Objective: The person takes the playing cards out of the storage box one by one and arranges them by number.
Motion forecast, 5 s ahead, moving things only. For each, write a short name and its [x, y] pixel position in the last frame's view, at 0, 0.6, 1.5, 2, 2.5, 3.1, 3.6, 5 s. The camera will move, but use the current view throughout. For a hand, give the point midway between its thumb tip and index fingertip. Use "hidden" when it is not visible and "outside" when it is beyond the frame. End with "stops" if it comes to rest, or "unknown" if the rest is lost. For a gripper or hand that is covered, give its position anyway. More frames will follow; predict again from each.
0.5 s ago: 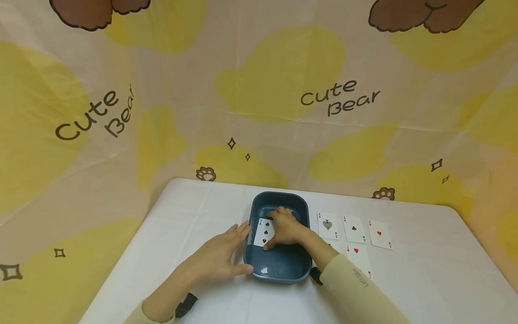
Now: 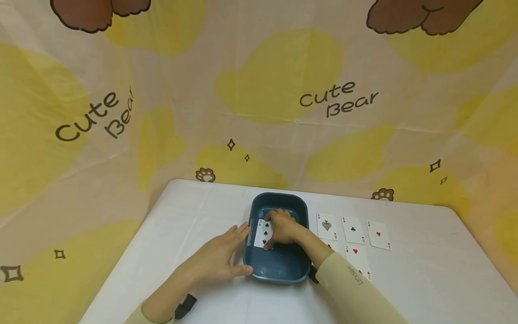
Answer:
three of spades playing card: [265, 234] [264, 235] [265, 233] [265, 235] [268, 231] [278, 230] [289, 234] [335, 282]
right hand: [261, 236] [261, 236] [260, 234] [260, 235] [263, 231] [272, 230] [283, 235] [327, 284]

